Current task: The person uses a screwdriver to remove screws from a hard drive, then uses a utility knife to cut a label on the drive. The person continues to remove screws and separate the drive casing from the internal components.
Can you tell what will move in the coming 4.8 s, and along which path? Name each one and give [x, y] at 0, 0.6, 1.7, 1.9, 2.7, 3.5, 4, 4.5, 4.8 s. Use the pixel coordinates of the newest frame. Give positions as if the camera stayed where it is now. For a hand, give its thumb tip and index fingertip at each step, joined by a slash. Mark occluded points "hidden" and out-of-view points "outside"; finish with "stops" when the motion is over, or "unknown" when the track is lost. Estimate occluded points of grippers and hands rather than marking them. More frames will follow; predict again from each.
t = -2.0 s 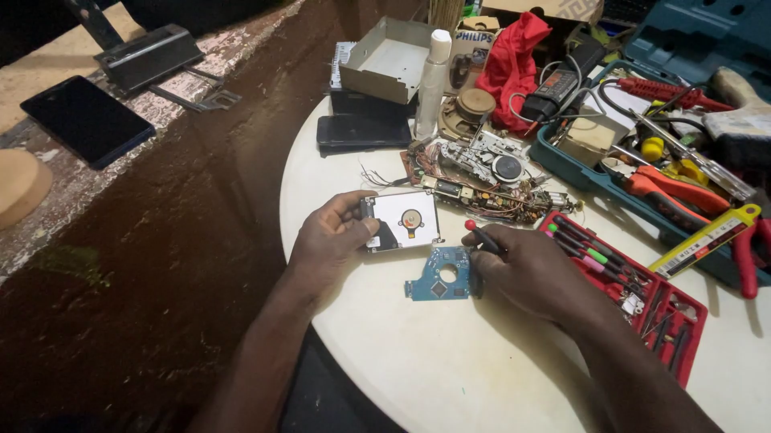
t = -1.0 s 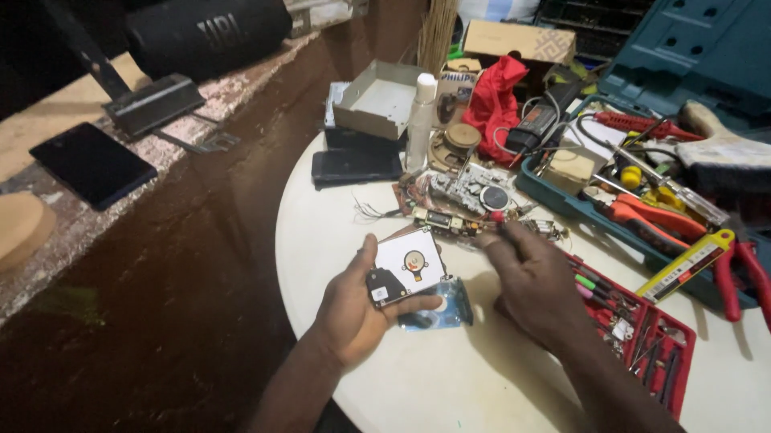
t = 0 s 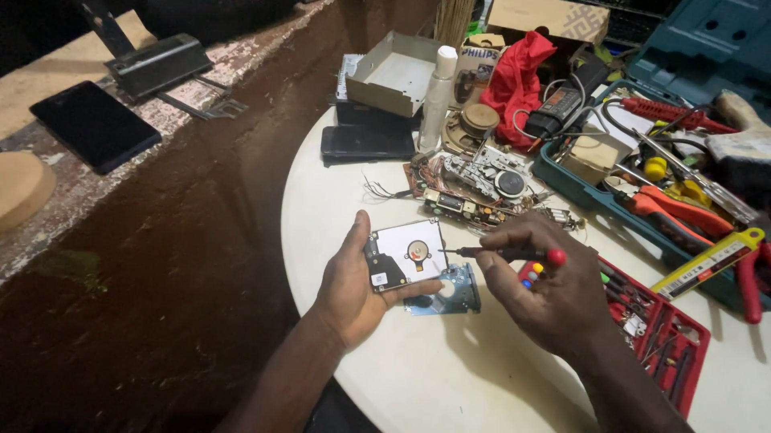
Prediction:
red and black precision screwdriver: [506, 254] [506, 247] [512, 245] [514, 244] [521, 245] [545, 224] [529, 223] [496, 243] [486, 248]
left hand: [362, 214]/[406, 215] [358, 218]/[403, 224] [360, 211]/[411, 214] [354, 209]/[410, 210] [353, 210]/[408, 212] [359, 210]/[410, 216] [359, 209]/[414, 221] [367, 215]/[415, 218] [372, 217]/[423, 230]
right hand: [486, 256]/[490, 250] [487, 247]/[485, 249] [492, 248]/[492, 244] [496, 245]/[493, 241] [503, 243]/[500, 246] [521, 230]/[517, 263] [508, 231]/[499, 258] [476, 251]/[470, 253] [462, 259]/[456, 265]

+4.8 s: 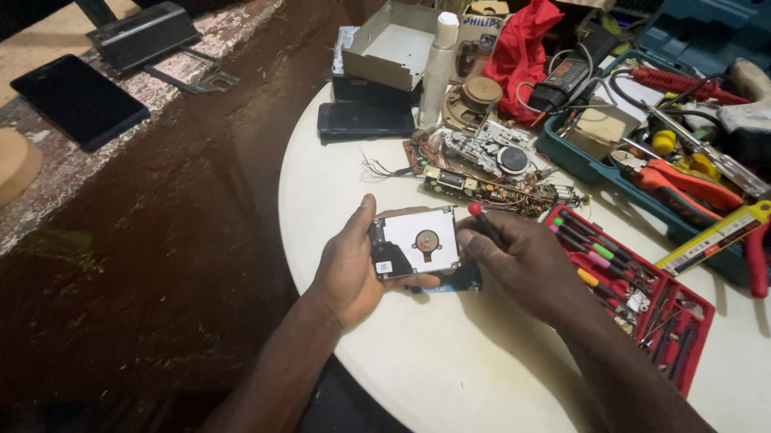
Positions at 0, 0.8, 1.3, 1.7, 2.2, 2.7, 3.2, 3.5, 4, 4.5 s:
laptop hard drive: [414, 243] [439, 225] [435, 223] [434, 227] [424, 241] [395, 237] [386, 236] [387, 228] [393, 234] [400, 245]
red and black precision screwdriver: [488, 227] [518, 207] [524, 214] [502, 247] [473, 233] [551, 200] [544, 211] [488, 240] [451, 260] [506, 221]
white insulating sheet with cutout: [420, 241] [446, 224] [442, 222] [441, 226] [438, 269] [435, 316] stops
left hand: [371, 197]/[423, 210] [398, 228]/[403, 187] [393, 226]/[399, 182] [377, 214]/[404, 182] [395, 223]/[449, 205] [345, 205]/[407, 195] [328, 200]/[399, 194] [336, 192]/[405, 186] [345, 196]/[414, 193] [353, 195]/[433, 209]
right hand: [464, 238]/[458, 245] [487, 220]/[480, 229] [496, 233]/[489, 187] [454, 276]/[454, 208] [463, 239]/[447, 278] [521, 196]/[512, 240] [525, 208]/[490, 226] [473, 247]/[476, 239] [445, 271]/[443, 254] [505, 221]/[501, 215]

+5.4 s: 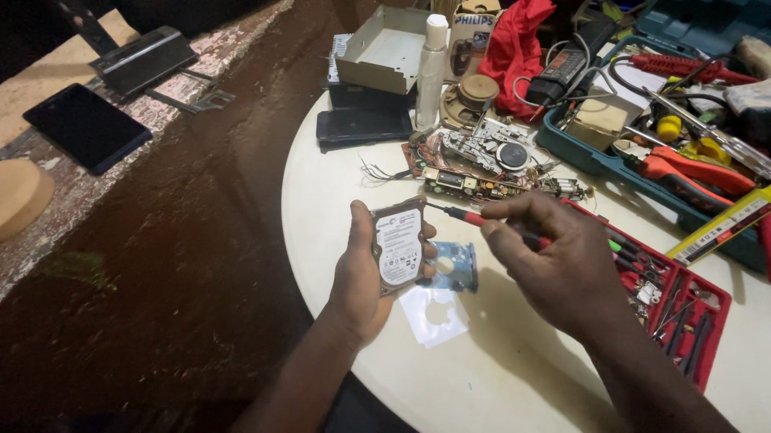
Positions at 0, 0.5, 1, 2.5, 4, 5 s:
laptop hard drive: [399, 244] [401, 244] [401, 246] [403, 245] [371, 230] [351, 224]
red and black precision screwdriver: [492, 224] [477, 221] [486, 224] [452, 237] [468, 235] [449, 250]
left hand: [357, 206]/[422, 210] [368, 213]/[424, 221] [370, 213]/[425, 220] [367, 210]/[423, 215] [318, 195]/[395, 185] [279, 195]/[372, 180]
right hand: [491, 231]/[481, 222] [490, 221]/[473, 250] [490, 232]/[475, 226] [454, 249]/[445, 229] [465, 247]/[451, 220] [460, 261]/[444, 243]

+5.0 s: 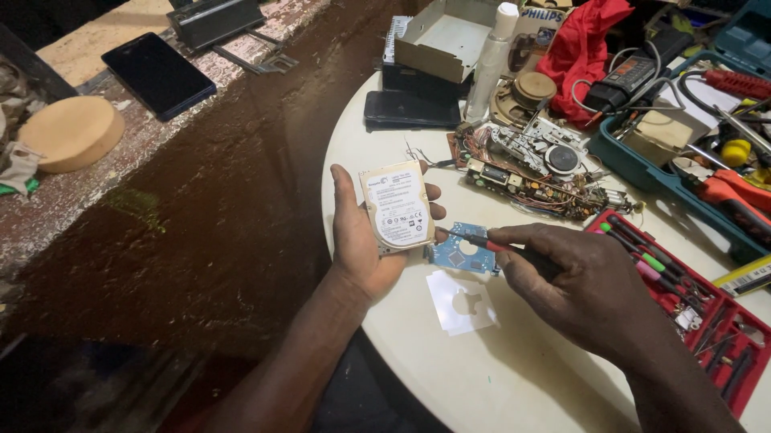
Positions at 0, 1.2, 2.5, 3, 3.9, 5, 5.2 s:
laptop hard drive: [398, 207] [407, 212] [412, 217] [409, 216] [421, 236] [466, 247] [458, 250]
red and black precision screwdriver: [496, 247] [426, 298] [450, 291] [536, 250] [558, 252] stops
yellow blade case: [744, 277] [744, 277] [744, 277] [744, 277] [744, 277] [746, 211] [699, 205]
left hand: [333, 168]/[425, 166] [337, 173]/[434, 173] [343, 174]/[444, 181] [346, 171]/[437, 179] [378, 178]/[453, 209] [475, 213]/[475, 200] [464, 222]/[459, 199]
right hand: [507, 259]/[491, 239] [429, 310]/[429, 298] [451, 303]/[449, 294] [536, 256]/[526, 254] outside [747, 193]/[757, 215] [706, 182]/[714, 177]

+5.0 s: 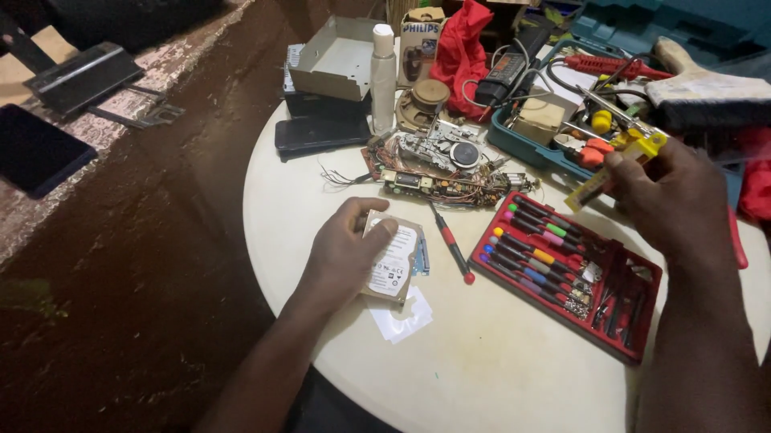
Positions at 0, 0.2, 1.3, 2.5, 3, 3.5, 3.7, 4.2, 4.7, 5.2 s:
laptop hard drive: [389, 257] [388, 260] [366, 247] stops
yellow blade case: [606, 176] [565, 179] [440, 230] [437, 227] [435, 228] [433, 230] [435, 228] [433, 236] [428, 241] [445, 255]
yellow blade case cap: [646, 144] [603, 139] [512, 194] [517, 196] [543, 186] [539, 188] [533, 188] [550, 181] [569, 173] [513, 206]
rusty utility knife blade: hidden hidden hidden [468, 198] [477, 189] [478, 191] [473, 198] [485, 194] [493, 186] [481, 173]
left hand: [390, 223]/[390, 210] [386, 232]/[379, 211] [444, 247]/[444, 216] [436, 243]/[441, 210] [433, 241]/[440, 209] [432, 241]/[440, 207] [435, 243]/[441, 209] [437, 249]/[445, 226] [433, 256]/[439, 237] [449, 265]/[454, 268]
right hand: [613, 157]/[626, 174] [577, 155]/[583, 149] [518, 177]/[504, 164] [475, 193]/[472, 171] [507, 177]/[501, 160] [501, 184]/[492, 162] [489, 191]/[483, 179] [517, 157]/[509, 171] [540, 155]/[535, 153] [535, 156]/[520, 159]

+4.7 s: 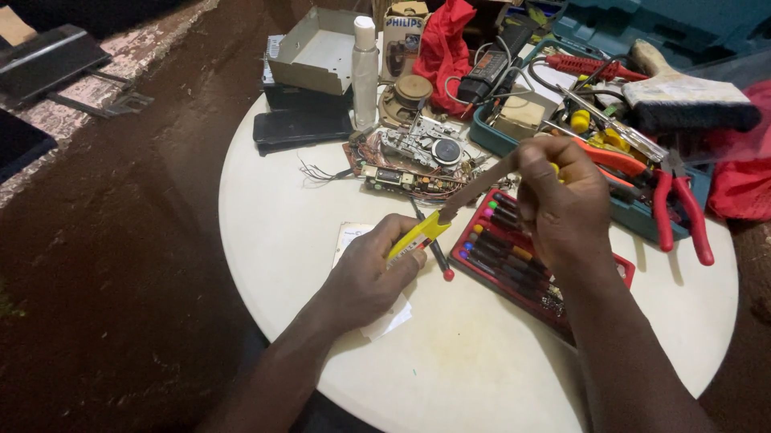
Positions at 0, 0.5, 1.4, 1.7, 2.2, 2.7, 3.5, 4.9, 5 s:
yellow blade case: [417, 238] [435, 253] [444, 254] [440, 247] [439, 246] [448, 251] [448, 252] [437, 247] [432, 246]
yellow blade case cap: [555, 172] [501, 204] [472, 225] [462, 224] [462, 225] [468, 227] [476, 224] [454, 228] [443, 230]
rusty utility knife blade: [481, 184] [469, 170] [436, 190] [429, 195] [429, 195] [436, 189] [445, 183] [417, 205] [404, 221]
left hand: [422, 254]/[427, 235] [437, 262]/[442, 266] [448, 263]/[458, 266] [439, 257]/[455, 257] [441, 257]/[454, 255] [449, 263]/[462, 260] [447, 264]/[461, 261] [437, 251]/[450, 248] [439, 254]/[445, 254]
right hand: [528, 154]/[523, 151] [522, 154]/[508, 157] [491, 179]/[485, 183] [489, 181]/[475, 175] [486, 181]/[474, 178] [494, 184]/[484, 182] [507, 182]/[495, 177] [471, 189]/[463, 189] [457, 198]/[451, 195]

